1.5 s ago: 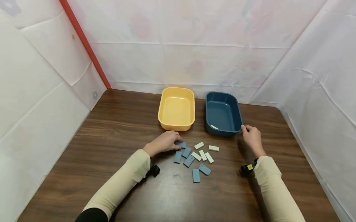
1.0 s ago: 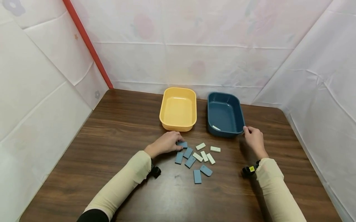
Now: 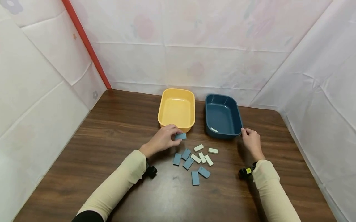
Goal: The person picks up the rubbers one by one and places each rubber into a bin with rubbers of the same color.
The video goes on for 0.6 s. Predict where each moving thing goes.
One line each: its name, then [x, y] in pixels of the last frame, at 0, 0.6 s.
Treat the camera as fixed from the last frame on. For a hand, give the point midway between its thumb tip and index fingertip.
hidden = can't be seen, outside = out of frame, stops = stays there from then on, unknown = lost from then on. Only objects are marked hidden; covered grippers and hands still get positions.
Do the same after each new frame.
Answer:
blue rubber: [180, 136] [175, 124]
left hand: [177, 138] [171, 124]

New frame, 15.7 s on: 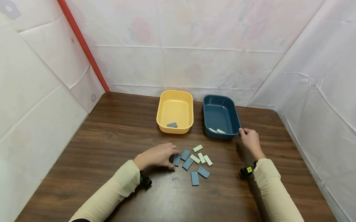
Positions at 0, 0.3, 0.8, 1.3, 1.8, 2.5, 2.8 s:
blue rubber: [176, 160] [177, 160] [176, 160] [177, 156] [177, 150] [174, 135] [172, 128]
left hand: [174, 161] [174, 162] [174, 161] [174, 157] [174, 151] [171, 137] [169, 129]

